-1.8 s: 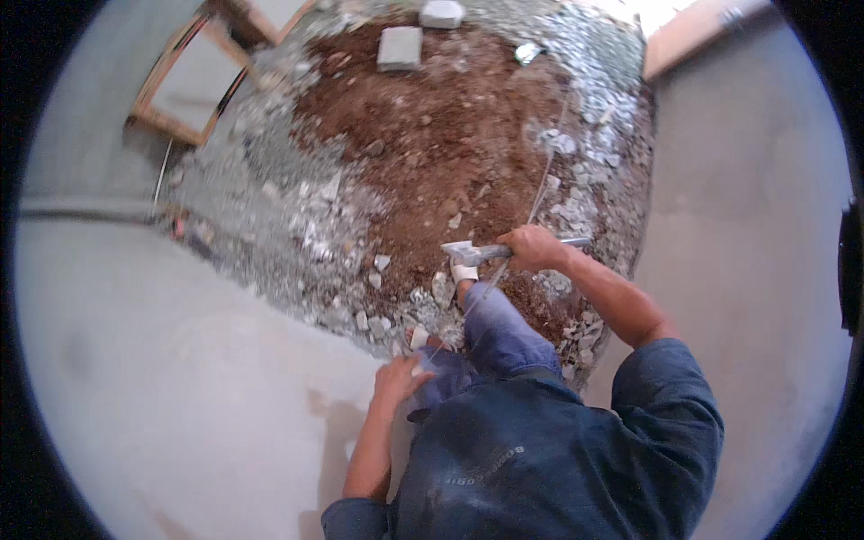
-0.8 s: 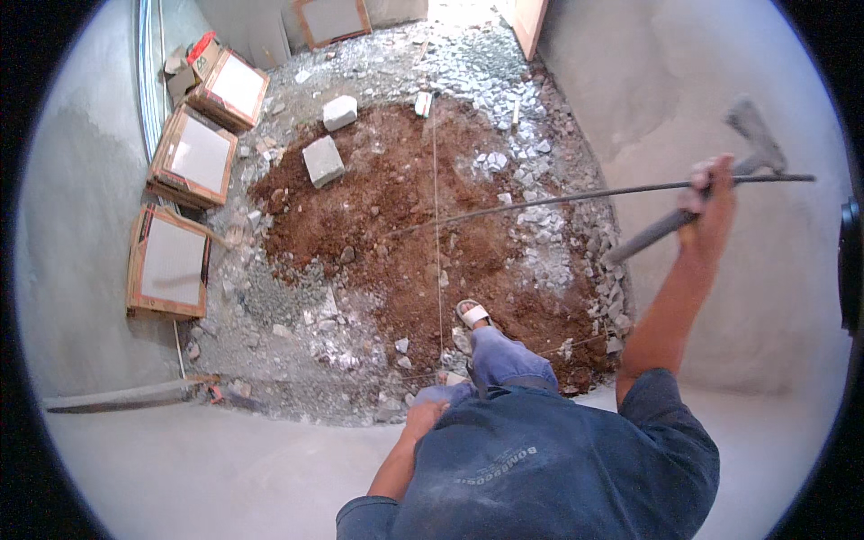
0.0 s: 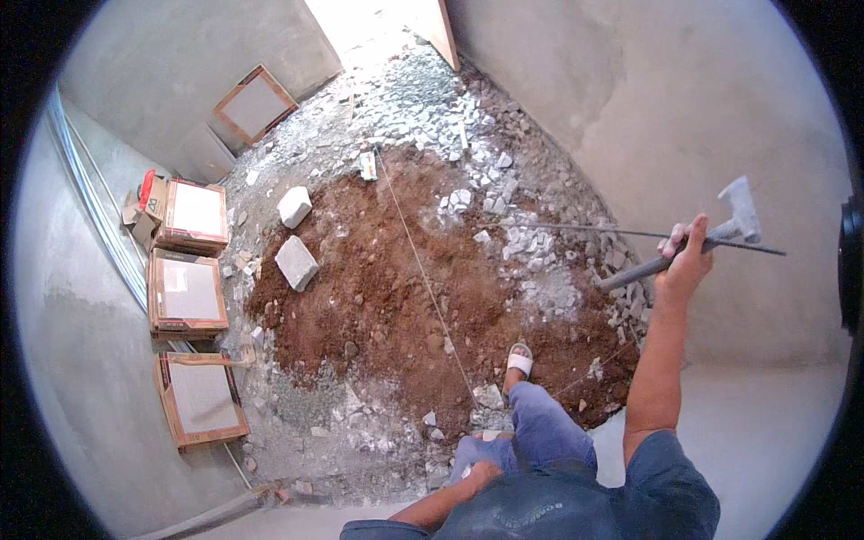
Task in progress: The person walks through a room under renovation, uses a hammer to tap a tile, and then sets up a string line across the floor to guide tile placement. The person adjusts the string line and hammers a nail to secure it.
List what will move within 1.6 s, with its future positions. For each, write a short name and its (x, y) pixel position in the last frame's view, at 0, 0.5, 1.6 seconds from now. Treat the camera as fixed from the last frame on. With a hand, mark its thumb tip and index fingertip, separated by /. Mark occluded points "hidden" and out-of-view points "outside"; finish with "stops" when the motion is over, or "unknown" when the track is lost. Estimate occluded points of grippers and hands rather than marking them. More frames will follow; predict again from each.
metal hammer: (682, 252) (596, 298) (635, 426)
long thin metal rod: (635, 232) (567, 266) (551, 290)
spool of white string: (468, 472) (448, 448) hidden
thin white string line: (428, 290) (442, 284) (453, 301)
left hand: (499, 475)/(498, 476) (475, 463)/(469, 466) (471, 445)/(472, 445)
right hand: (704, 216)/(689, 234) (616, 266)/(606, 277) (642, 406)/(650, 412)

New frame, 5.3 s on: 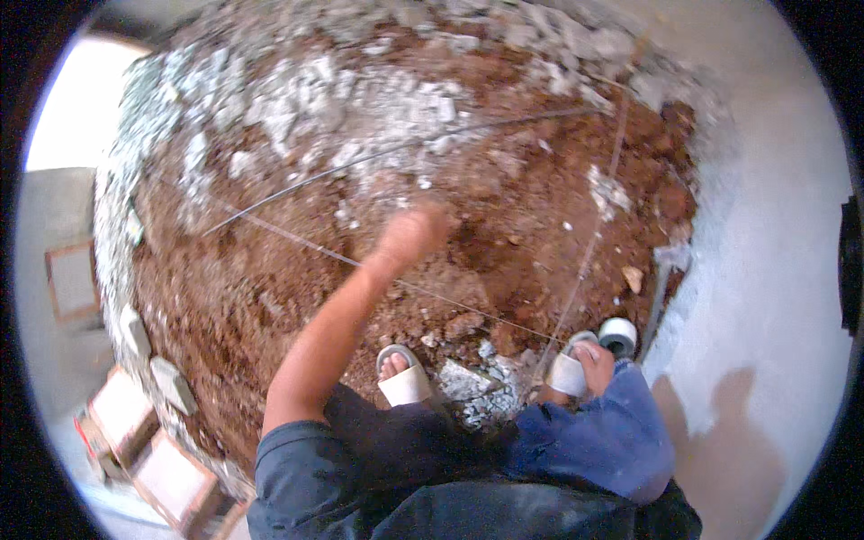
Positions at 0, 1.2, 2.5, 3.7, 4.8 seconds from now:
long thin metal rod: (405, 143) hidden (313, 226) (675, 415) hidden
thin white string line: (391, 278) (379, 269) (325, 209) (424, 249) (369, 227)
right hand: (580, 351)/(578, 350) (579, 349)/(575, 341) (597, 341)/(599, 332) (587, 343)/(587, 336) (590, 348)/(591, 344)

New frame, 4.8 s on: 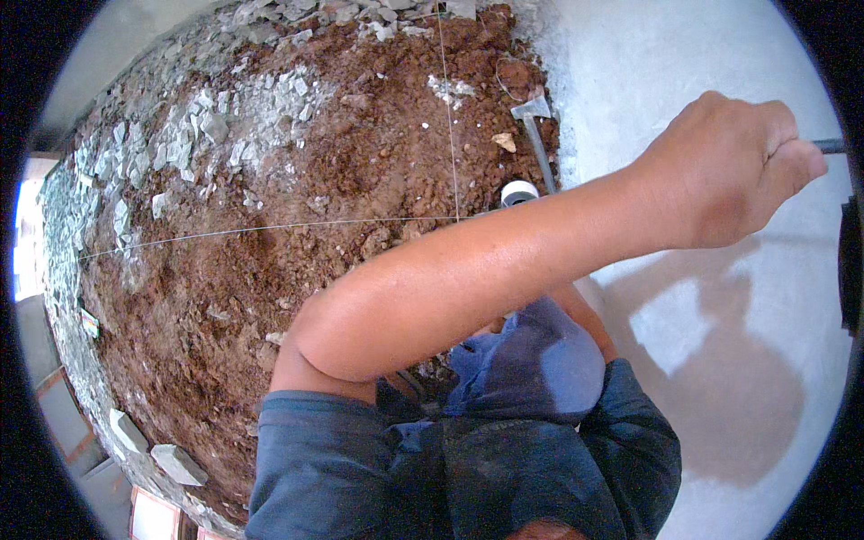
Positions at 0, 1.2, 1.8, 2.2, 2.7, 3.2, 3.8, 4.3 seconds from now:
metal hammer: (539, 146) (539, 146) (539, 146) (539, 146) (539, 146) (538, 147) (628, 179) hidden
long thin metal rod: (826, 146) (574, 199) (593, 199) (608, 201) (606, 212) (608, 216) (719, 191) hidden
thin white string line: (283, 225) (109, 292) (185, 208) (278, 192) (291, 195) hidden hidden hidden
left hand: (800, 177)/(756, 176) (716, 197)/(695, 187) (730, 216)/(708, 203) (740, 227)/(707, 203) (736, 247)/(704, 220) (737, 255)/(705, 229) (692, 213)/(666, 197) unknown
right hand: (506, 224)/(507, 223) (511, 220)/(505, 215) (512, 224)/(510, 223) (506, 223)/(509, 221) (505, 229)/(506, 228) (549, 179)/(554, 174) (632, 243)/(640, 254) unknown

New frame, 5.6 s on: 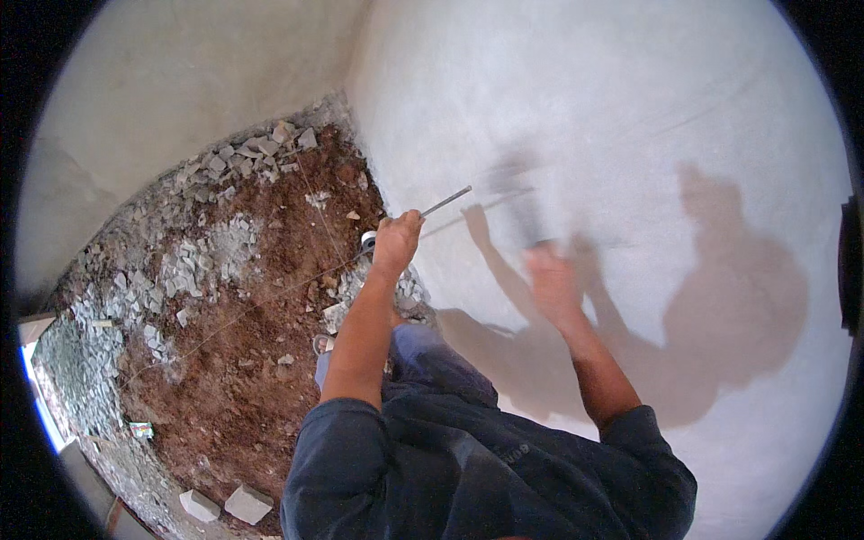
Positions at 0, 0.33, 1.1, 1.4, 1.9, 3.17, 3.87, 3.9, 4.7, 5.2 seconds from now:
metal hammer: (531, 223) (703, 224) (557, 196) (471, 248) (474, 250) (463, 244) (385, 318) (382, 322) (319, 277) (262, 242)
long thin metal rod: (421, 215) (413, 215) (416, 226) (411, 234) (412, 230) (404, 237) (373, 249) stops
left hand: (423, 223)/(415, 225) (418, 224)/(410, 225) (414, 230)/(407, 232) (410, 237)/(404, 238) (409, 239)/(405, 239) (407, 237)/(406, 236) (314, 404)/(311, 401) (305, 428)/(302, 426) (280, 366)/(281, 365) (261, 338)/(257, 333)
right hand: (530, 250)/(540, 261) (615, 238)/(599, 238) (552, 241)/(555, 249) (488, 268)/(503, 270) (490, 280)/(499, 283) (474, 271)/(488, 278) (411, 331)/(428, 328) (405, 335)/(422, 333) (327, 289)/(337, 287) (271, 252)/(275, 248)

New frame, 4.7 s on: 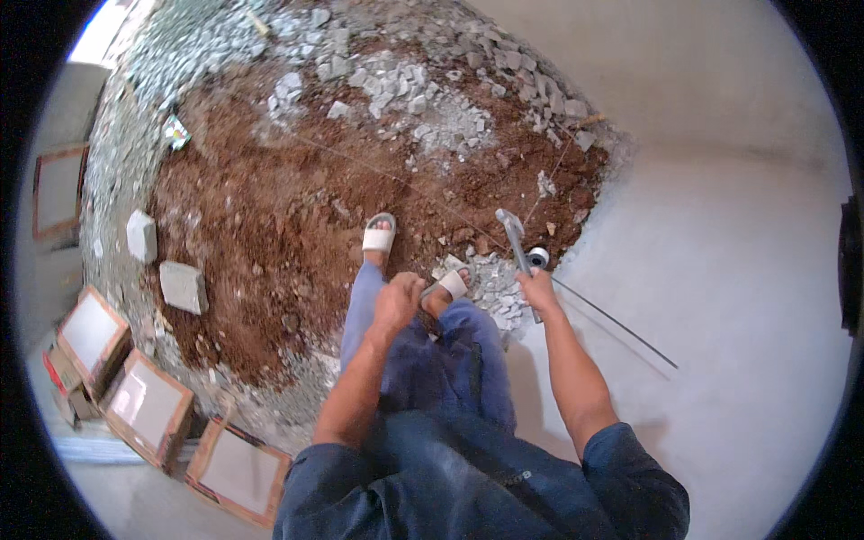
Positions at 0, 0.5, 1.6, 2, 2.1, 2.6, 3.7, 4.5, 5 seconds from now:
metal hammer: (521, 259) (481, 157) (475, 169) stops
spool of white string: (537, 258) (537, 258) (556, 234) (539, 226) (533, 218) (511, 214) (488, 308) (511, 292) (511, 292)
thin white string line: (391, 177) (391, 177) (391, 177) (410, 201) (407, 203) (398, 196) (417, 200) stops
left hand: (418, 284)/(415, 280) (428, 240)/(426, 230) (543, 242)/(544, 222) (533, 234)/(528, 218) (530, 227)/(522, 213) (503, 222)/(500, 200) (461, 317)/(475, 313) (498, 280)/(494, 281) (494, 247)/(496, 242)
right hand: (514, 273)/(519, 280) (478, 172)/(482, 174) (553, 236)/(564, 232) (535, 226)/(546, 217) (541, 230)/(546, 223) (513, 257)/(506, 258) (502, 295)/(498, 291) (513, 273)/(513, 272) (517, 262)/(517, 262)

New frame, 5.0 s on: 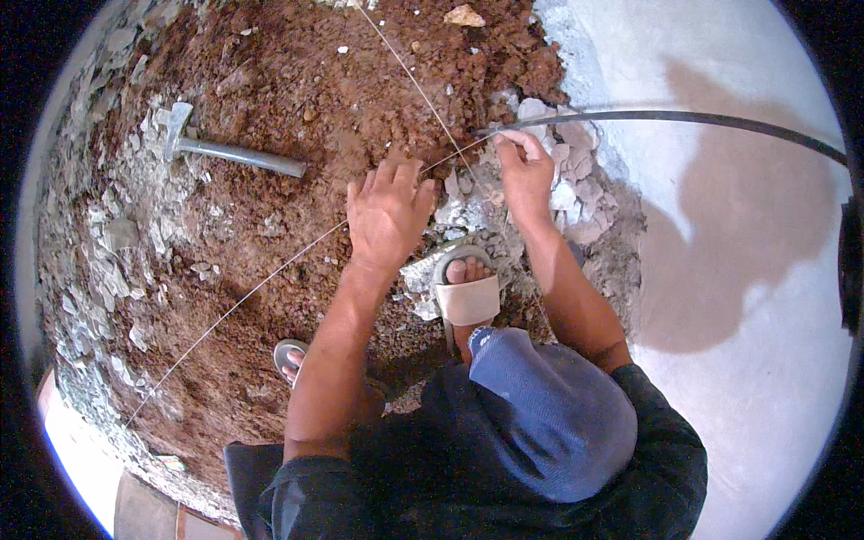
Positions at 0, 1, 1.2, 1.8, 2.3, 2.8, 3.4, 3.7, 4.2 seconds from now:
left hand: (427, 185)/(418, 171) (461, 172)/(449, 167) (484, 172)/(480, 176) (445, 167)/(437, 172) (450, 183)/(442, 189) (443, 189)/(440, 182) (445, 167)/(442, 163) (468, 149)/(461, 145) (461, 184)/(457, 183)
right hand: (499, 140)/(499, 138) (489, 189)/(484, 182) (488, 194)/(482, 189) (481, 140)/(473, 144) (489, 136)/(484, 146) (491, 143)/(488, 140) (481, 185)/(475, 177) (475, 210)/(468, 203) (477, 205)/(474, 195)

